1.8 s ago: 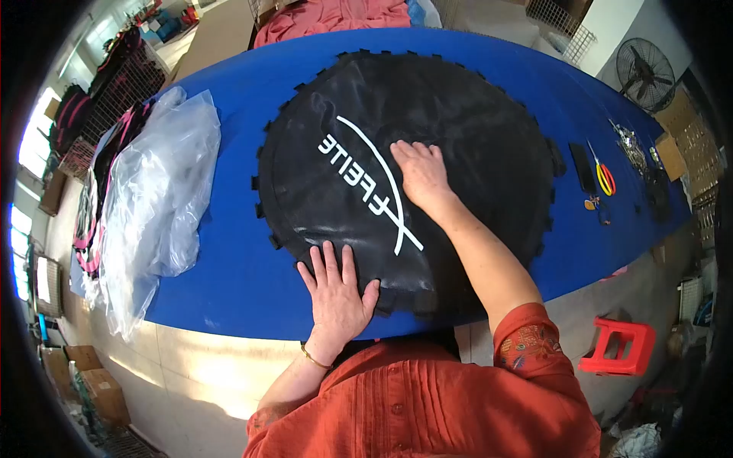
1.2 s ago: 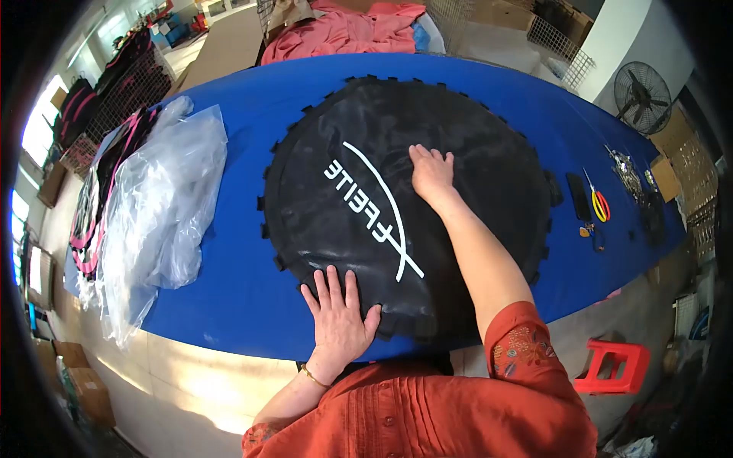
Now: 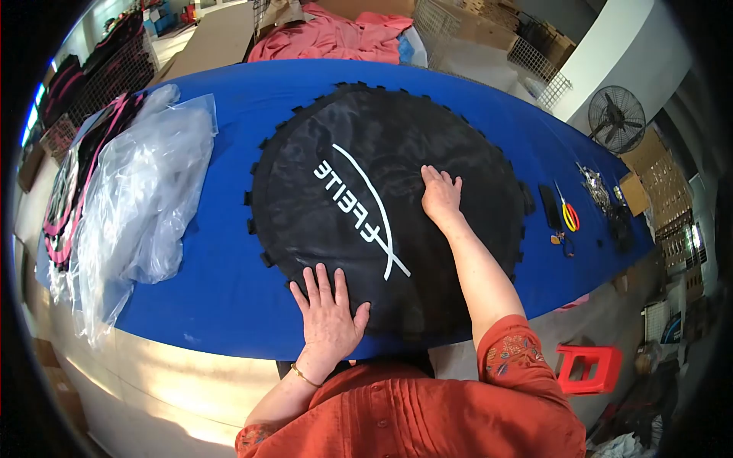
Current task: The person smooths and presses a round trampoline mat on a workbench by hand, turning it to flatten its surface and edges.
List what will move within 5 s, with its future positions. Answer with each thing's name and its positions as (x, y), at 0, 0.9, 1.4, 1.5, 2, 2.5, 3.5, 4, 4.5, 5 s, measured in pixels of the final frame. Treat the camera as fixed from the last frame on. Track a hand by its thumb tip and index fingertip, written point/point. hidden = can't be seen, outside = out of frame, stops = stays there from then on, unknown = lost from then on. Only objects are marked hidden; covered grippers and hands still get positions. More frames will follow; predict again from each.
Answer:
right hand: (431, 187)/(425, 167) (382, 183)/(373, 160) (423, 193)/(417, 171) (414, 199)/(406, 176) (414, 178)/(407, 158) (384, 190)/(367, 165) (427, 202)/(417, 178) (447, 212)/(436, 186) (419, 188)/(410, 165) (429, 177)/(422, 157)

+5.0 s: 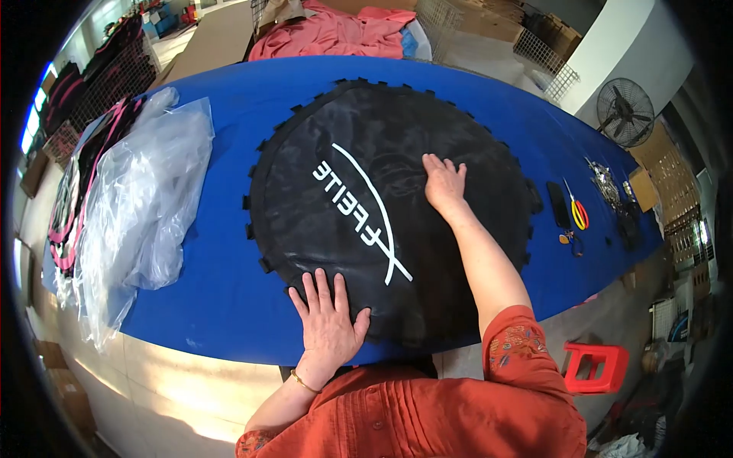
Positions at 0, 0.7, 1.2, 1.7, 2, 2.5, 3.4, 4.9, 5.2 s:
round black trampoline mat with white logo: (392, 196) (393, 197) (390, 196) (390, 197) (386, 197) (382, 198) (382, 200) (374, 206) (373, 204)
right hand: (433, 175)/(425, 155) (389, 191)/(374, 168) (431, 202)/(418, 176) (412, 184)/(397, 160) (390, 197)/(368, 174) (333, 218)/(306, 198) (316, 218)/(293, 195) (337, 265)/(306, 253) (389, 260)/(352, 257)

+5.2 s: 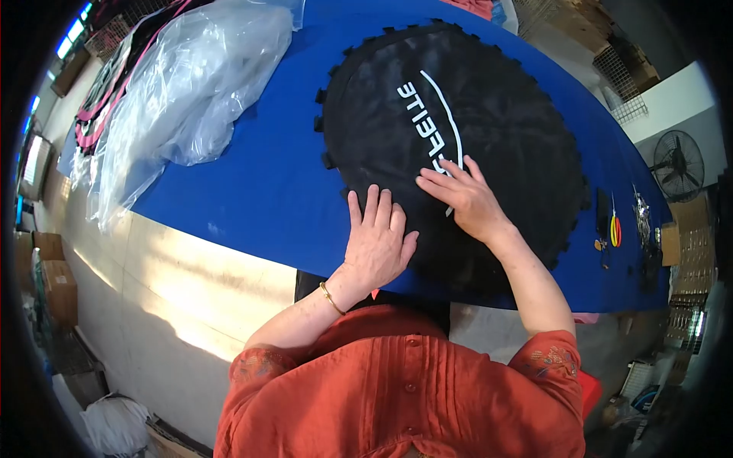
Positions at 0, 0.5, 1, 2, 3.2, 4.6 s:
round black trampoline mat with white logo: (458, 133) (462, 138) (452, 141) (451, 141) (451, 139) (429, 131)
left hand: (413, 235)/(396, 204) (404, 233)/(402, 222) (456, 454)/outside (449, 370)/(437, 369) (333, 195)/(341, 178) (366, 217)/(331, 180)
right hand: (454, 194)/(421, 178) (423, 189)/(388, 176) (452, 199)/(419, 186) (454, 199)/(417, 185) (477, 212)/(446, 196) (423, 226)/(386, 214)

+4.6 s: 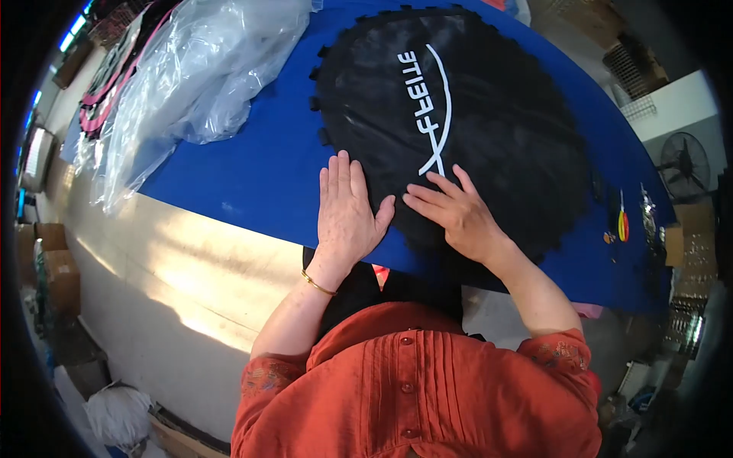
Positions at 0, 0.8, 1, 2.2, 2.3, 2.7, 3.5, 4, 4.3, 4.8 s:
round black trampoline mat with white logo: (454, 114) (455, 124) (461, 124) (470, 132) (471, 133) (476, 136) (478, 134) (473, 124) (466, 117) (460, 115)
left hand: (388, 198)/(354, 160) (429, 253)/(431, 222) (431, 257)/(433, 223) (430, 254)/(426, 224) (431, 255)/(428, 225) (437, 254)/(437, 225) (436, 253)/(436, 226) (430, 248)/(428, 219) (404, 221)/(383, 182) (406, 222)/(384, 181)
right hand: (445, 209)/(409, 195) (466, 224)/(442, 197) (461, 239)/(437, 214) (461, 241)/(444, 220) (459, 239)/(443, 217) (479, 220)/(464, 197) (475, 187)/(460, 158) (432, 172)/(412, 143) (425, 167)/(403, 138) (391, 147)/(364, 120)

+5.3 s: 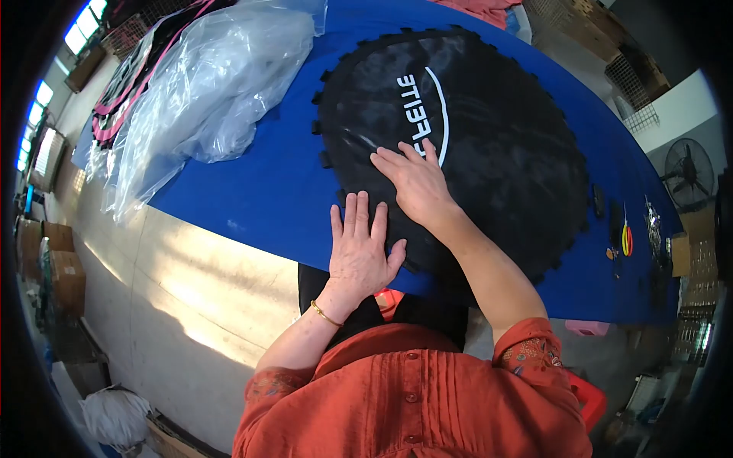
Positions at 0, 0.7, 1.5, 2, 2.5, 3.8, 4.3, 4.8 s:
round black trampoline mat with white logo: (458, 140) (471, 145) (472, 147) (472, 148) (470, 149) (465, 149) stops
right hand: (404, 180)/(377, 154) (425, 207)/(405, 177) (499, 177)/(485, 148) (466, 192)/(447, 165) (461, 237)/(440, 214) (453, 238)/(432, 217) (455, 254)/(431, 231) (457, 255)/(433, 234)

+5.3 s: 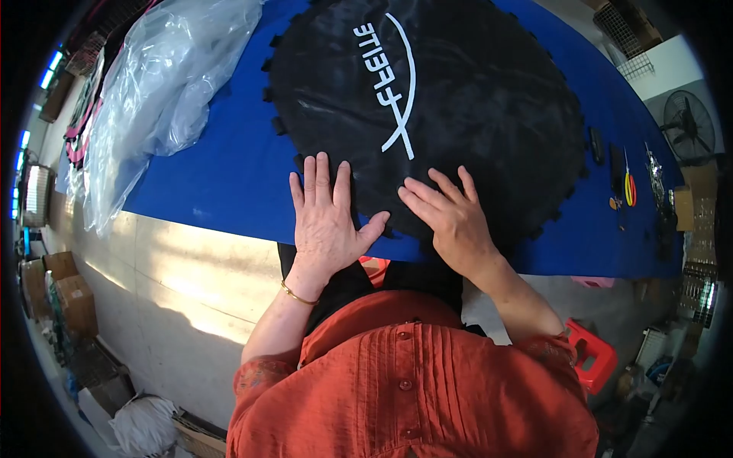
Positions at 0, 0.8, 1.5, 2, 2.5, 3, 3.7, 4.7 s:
round black trampoline mat with white logo: (431, 94) (442, 95) (436, 92) (433, 92) (435, 92) (442, 91) (446, 92) (436, 88)
left hand: (380, 215)/(342, 161) (380, 215)/(343, 163) (380, 216)/(343, 163) (381, 216)/(343, 163) (379, 214)/(340, 165) (351, 186)/(329, 149) (340, 180)/(311, 149) (344, 184)/(336, 164)
right hand: (440, 210)/(406, 189) (513, 197)/(497, 162) (480, 175)/(457, 146) (404, 151)/(376, 127) (375, 154)/(348, 127) (512, 176)/(492, 147) (477, 200)/(452, 178) (407, 190)/(373, 168)

